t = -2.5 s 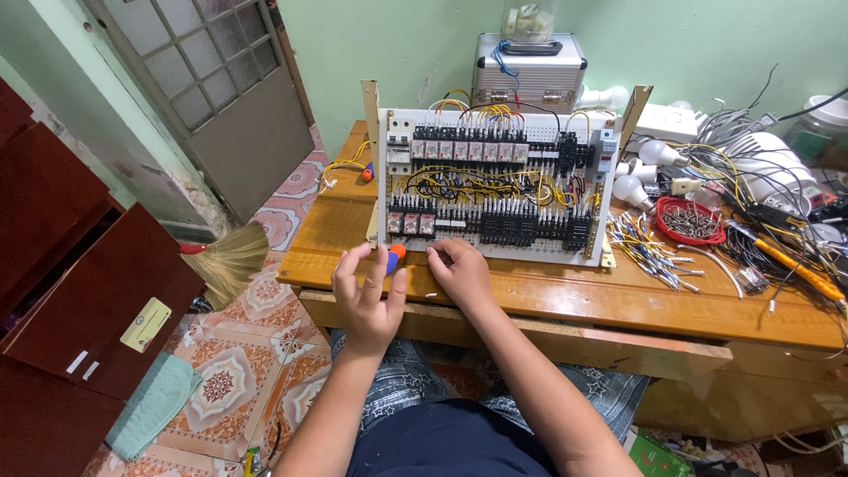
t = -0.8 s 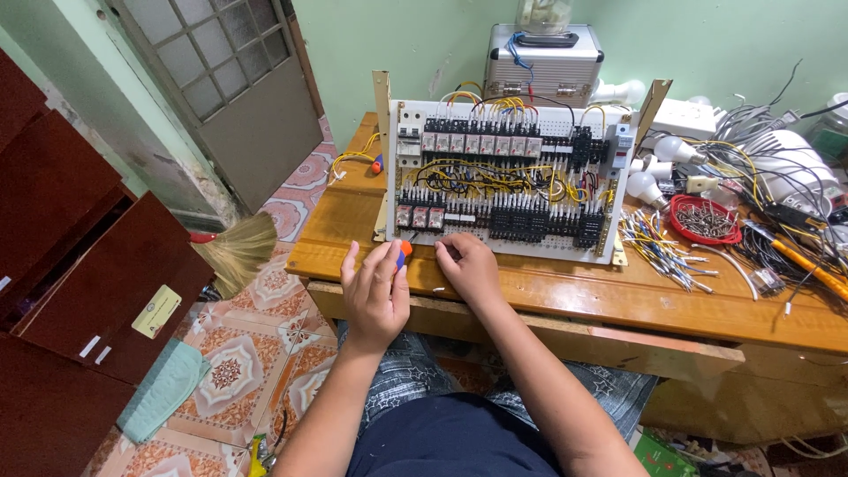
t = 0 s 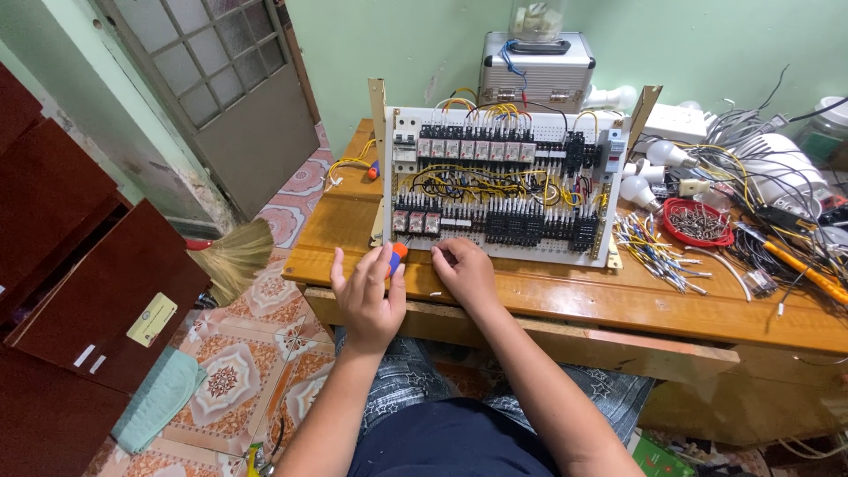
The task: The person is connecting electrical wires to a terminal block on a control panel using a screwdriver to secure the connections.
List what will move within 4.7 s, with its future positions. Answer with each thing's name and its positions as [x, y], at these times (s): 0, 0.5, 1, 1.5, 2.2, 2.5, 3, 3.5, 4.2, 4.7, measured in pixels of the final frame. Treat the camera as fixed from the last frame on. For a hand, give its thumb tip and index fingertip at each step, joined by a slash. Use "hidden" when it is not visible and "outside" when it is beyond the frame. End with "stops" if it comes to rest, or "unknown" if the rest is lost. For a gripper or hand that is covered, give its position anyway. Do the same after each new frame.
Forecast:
left hand: [401, 267]/[392, 245] [393, 271]/[378, 246] [385, 274]/[379, 249] [397, 285]/[396, 252] [402, 273]/[405, 254] [410, 274]/[390, 252] [418, 277]/[405, 253] [413, 276]/[392, 251] [414, 269]/[398, 247] [400, 266]/[386, 253]
right hand: [432, 251]/[435, 250] [432, 252]/[433, 251] [439, 244]/[438, 245] [398, 267]/[388, 243] [401, 258]/[397, 237] [396, 261]/[401, 248] [399, 259]/[401, 244] [400, 259]/[399, 244] [438, 250]/[438, 240] [437, 255]/[435, 240]

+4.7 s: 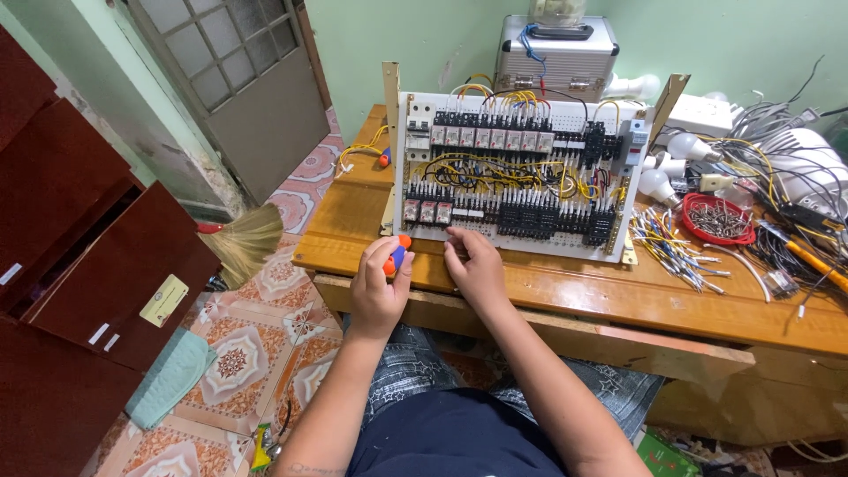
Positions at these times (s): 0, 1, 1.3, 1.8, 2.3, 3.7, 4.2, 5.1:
orange and blue screwdriver: [401, 246] [400, 248] [368, 240] [423, 257] [441, 243] [440, 247] [428, 245] [443, 236]
left hand: [412, 255]/[397, 242] [400, 256]/[378, 229] [337, 229]/[343, 221] [432, 268]/[403, 256] [454, 259]/[433, 246] [442, 260]/[438, 225] [410, 253]/[374, 181] [461, 253]/[442, 233]
right hand: [448, 245]/[446, 231] [446, 246]/[445, 233] [446, 245]/[444, 232] [453, 245]/[456, 226] [451, 247]/[456, 226] [439, 224]/[438, 172] [438, 261]/[424, 205] [437, 244]/[447, 241]

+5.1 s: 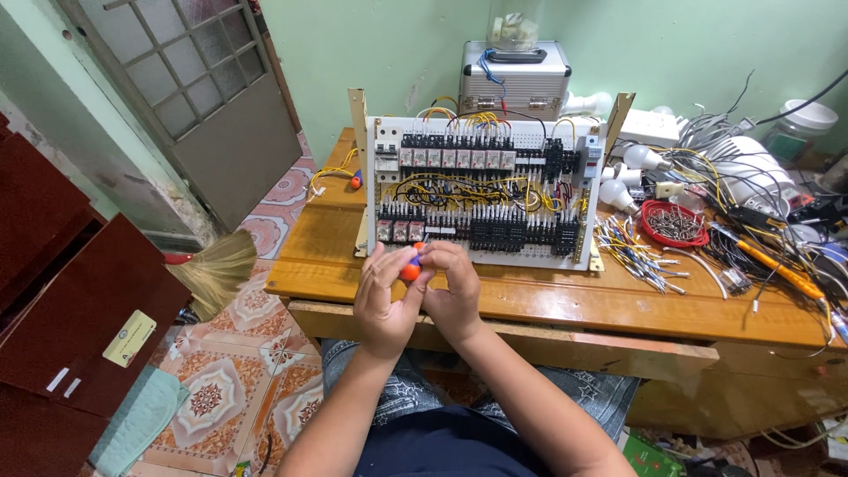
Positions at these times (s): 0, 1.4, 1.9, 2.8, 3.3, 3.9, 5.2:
left hand: [434, 271]/[413, 253] [425, 267]/[421, 257] [440, 264]/[428, 237] [445, 270]/[435, 235] [432, 272]/[414, 249] [434, 283]/[430, 264] [424, 286]/[426, 272]
right hand: [411, 263]/[420, 260] [432, 262]/[429, 243] [436, 264]/[431, 243] [428, 245]/[424, 240] [427, 245]/[422, 243] [427, 245]/[424, 242] [430, 253]/[428, 249]

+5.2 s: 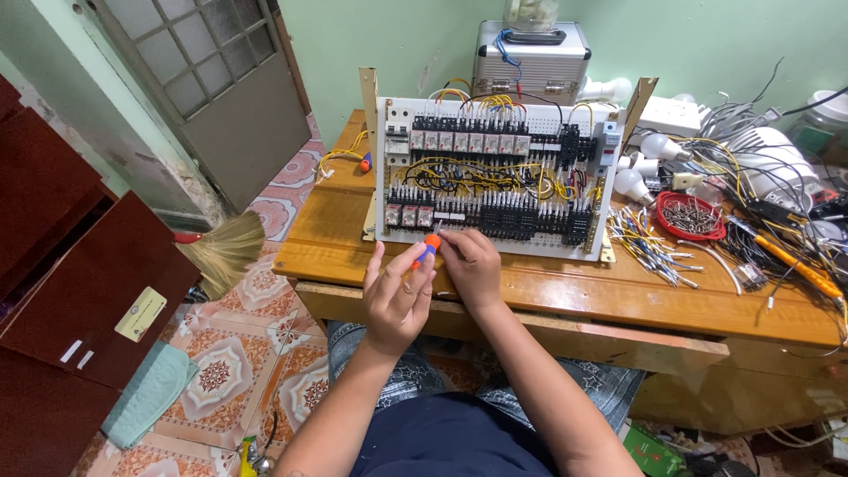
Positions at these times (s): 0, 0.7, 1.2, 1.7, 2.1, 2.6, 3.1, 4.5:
left hand: [434, 271]/[436, 258] [432, 274]/[434, 251] [428, 269]/[420, 248] [432, 277]/[429, 252] [447, 264]/[432, 237] [444, 262]/[445, 247] [444, 263]/[442, 251] [444, 256]/[457, 227]
right hand: [440, 239]/[438, 235] [443, 239]/[443, 227] [441, 239]/[438, 223] [441, 236]/[438, 222] [443, 236]/[441, 228] [515, 234]/[508, 232] [463, 259]/[463, 254] [462, 259]/[463, 256]

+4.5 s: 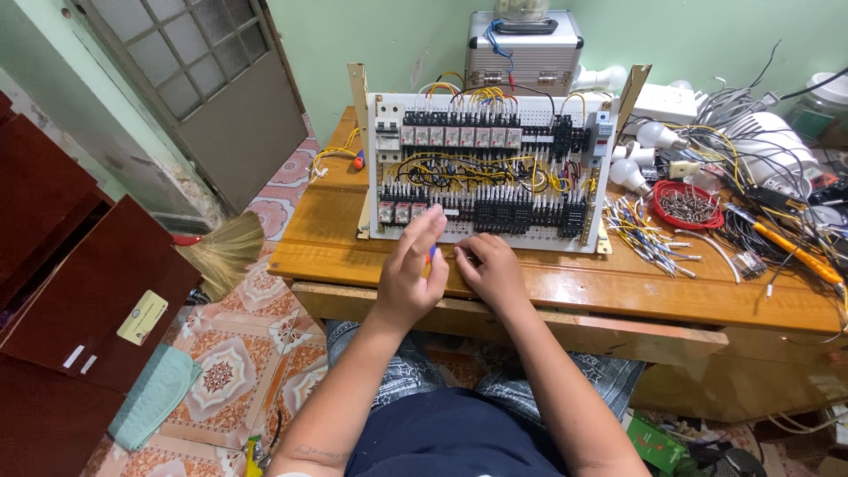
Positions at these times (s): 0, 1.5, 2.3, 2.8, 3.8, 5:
orange and blue screwdriver: [432, 252] [425, 250] [424, 243] [425, 251] [432, 234] [436, 255]
left hand: [435, 249]/[447, 219] [433, 258]/[432, 231] [434, 259]/[437, 248] [430, 261]/[437, 255] [449, 249]/[449, 228] [424, 217]/[412, 140]
right hand: [456, 252]/[458, 249] [413, 264]/[426, 250] [438, 241]/[434, 223] [434, 249]/[432, 223] [440, 248]/[443, 222] [425, 264]/[435, 243]

